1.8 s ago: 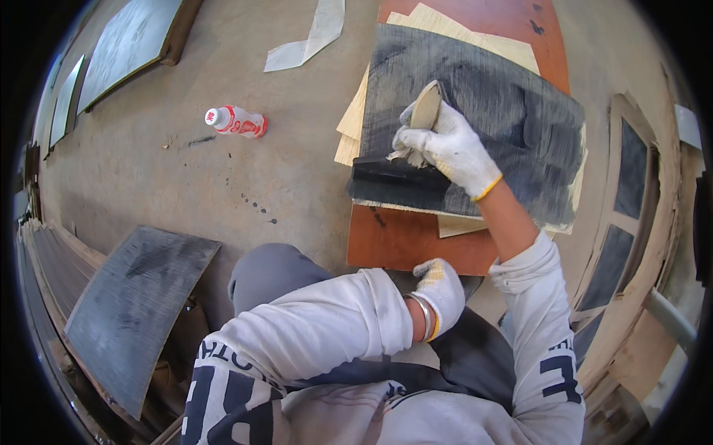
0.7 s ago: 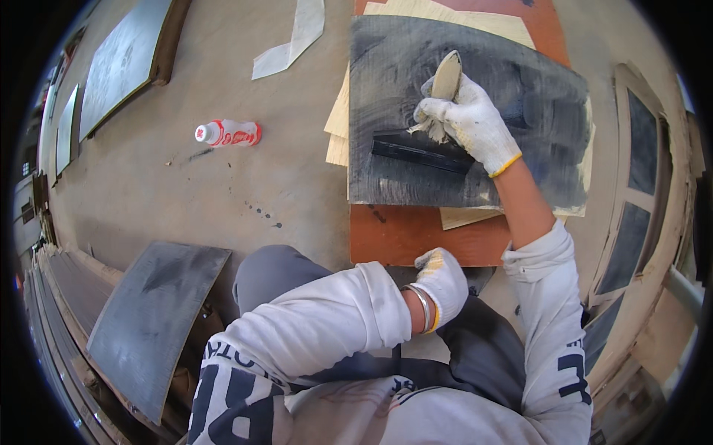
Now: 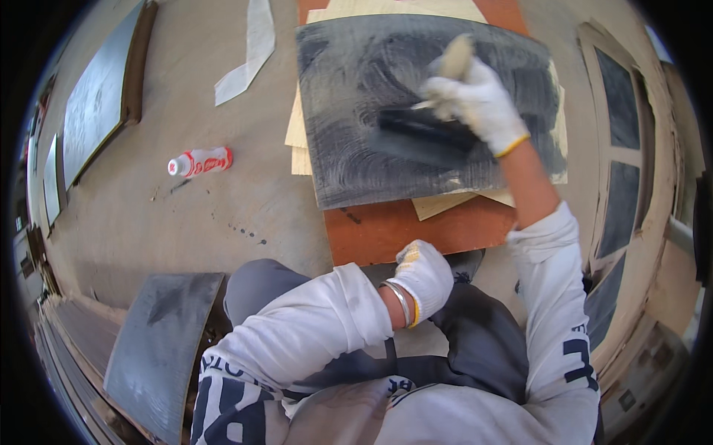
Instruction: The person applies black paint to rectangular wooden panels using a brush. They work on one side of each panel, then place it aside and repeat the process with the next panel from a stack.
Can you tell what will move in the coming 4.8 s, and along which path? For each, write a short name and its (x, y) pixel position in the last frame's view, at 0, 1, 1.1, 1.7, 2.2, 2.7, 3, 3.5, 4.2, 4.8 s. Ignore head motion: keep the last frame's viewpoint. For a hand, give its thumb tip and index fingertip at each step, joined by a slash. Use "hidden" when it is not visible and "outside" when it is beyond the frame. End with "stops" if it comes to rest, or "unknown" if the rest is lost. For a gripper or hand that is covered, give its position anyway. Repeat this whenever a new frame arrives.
wide paint brush with wooden handle: (432, 113) (491, 142) (504, 141) (542, 145) (543, 143) (533, 89) (558, 127) (559, 132) (542, 74) (550, 76)
left hand: (425, 287)/(423, 277) (503, 134)/(496, 117) (516, 135)/(508, 124) (554, 134)/(544, 135) (558, 131)/(552, 129) (537, 71)/(534, 73) (566, 120)/(559, 112) (558, 136)/(557, 127) (546, 71)/(539, 62) (557, 75)/(550, 67)
right hand: (440, 86)/(441, 77) (493, 126)/(484, 102) (520, 135)/(510, 106) (561, 271)/(562, 259) (549, 262)/(551, 249) (543, 250)/(547, 236) (539, 246)/(541, 234) (531, 235)/(532, 223) (534, 240)/(536, 227) (528, 234)/(529, 221)

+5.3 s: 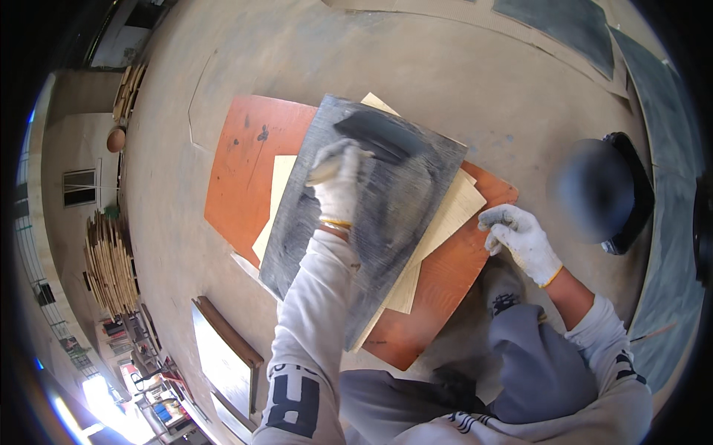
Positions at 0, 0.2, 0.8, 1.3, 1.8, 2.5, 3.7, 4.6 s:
wide paint brush with wooden handle: (365, 148) (376, 168) (340, 134) (319, 143) (320, 123) (297, 268) (316, 232) (446, 90)
black-painted wooden panel: (362, 209) (362, 209) (362, 209) (362, 209) (362, 209) (362, 209) (362, 209) (354, 223)
left hand: (351, 147)/(348, 144) (368, 160)/(364, 154) (330, 137)/(328, 135) (311, 143)/(310, 140) (313, 117)/(314, 116) (290, 274)/(290, 271) (314, 326)/(321, 331) (306, 340)/(320, 337)
right hand: (494, 229)/(483, 220) (493, 231)/(481, 221) (494, 235)/(482, 224) (494, 233)/(482, 225) (488, 234)/(475, 226) (495, 231)/(483, 222) (345, 236)/(326, 219) (461, 119)/(460, 120)

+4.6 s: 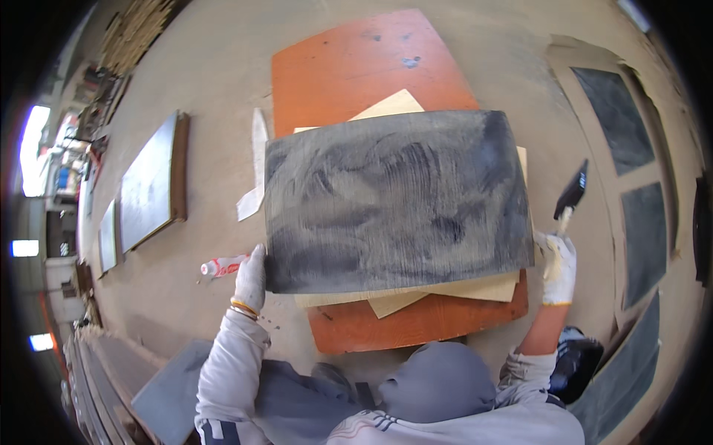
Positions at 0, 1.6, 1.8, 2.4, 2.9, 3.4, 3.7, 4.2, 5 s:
wide paint brush with wooden handle: (566, 211) (304, 106) (300, 125) (314, 136) (318, 135) (333, 138) (344, 143) (380, 156) (598, 350)
black-painted wooden panel: (399, 200) (145, 223) (159, 230) (163, 178) (169, 165) (167, 148) (164, 148) stops
left hand: (260, 249)/(273, 256) (160, 276)/(163, 268) (175, 288)/(178, 279) (205, 205)/(208, 201) (192, 210)/(200, 206) (206, 170)/(209, 166) (204, 158)/(206, 153) (197, 146)/(205, 142) (293, 188)/(292, 162)
right hand: (552, 236)/(550, 235) (312, 138)/(315, 136) (309, 157)/(311, 154) (322, 170)/(324, 166) (324, 171)/(327, 166) (334, 174)/(338, 171) (343, 181)/(348, 178) (370, 205)/(378, 202) (567, 383)/(602, 369)

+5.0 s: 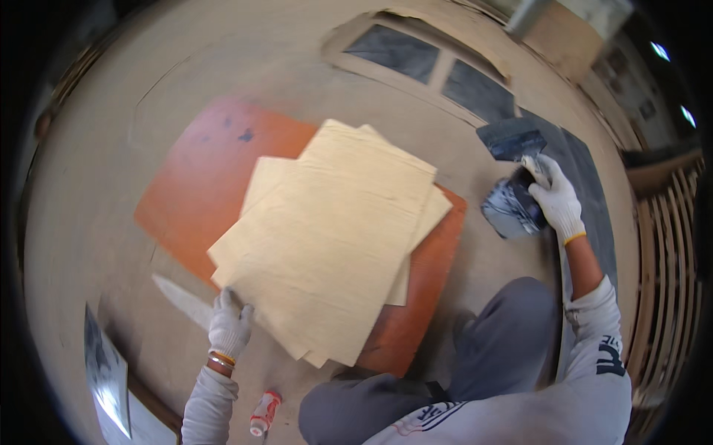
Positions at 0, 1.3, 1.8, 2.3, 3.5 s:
wide paint brush with wooden handle: (526, 159) (530, 209) (529, 200) (534, 196) (349, 245)
left hand: (245, 307)/(223, 289) (251, 292)/(223, 293) (257, 276)/(229, 276) (246, 281)/(223, 277) (255, 293)/(230, 288)
right hand: (536, 189)/(540, 162) (540, 211)/(534, 207) (547, 208)/(538, 205) (550, 205)/(543, 196) (381, 243)/(367, 237)

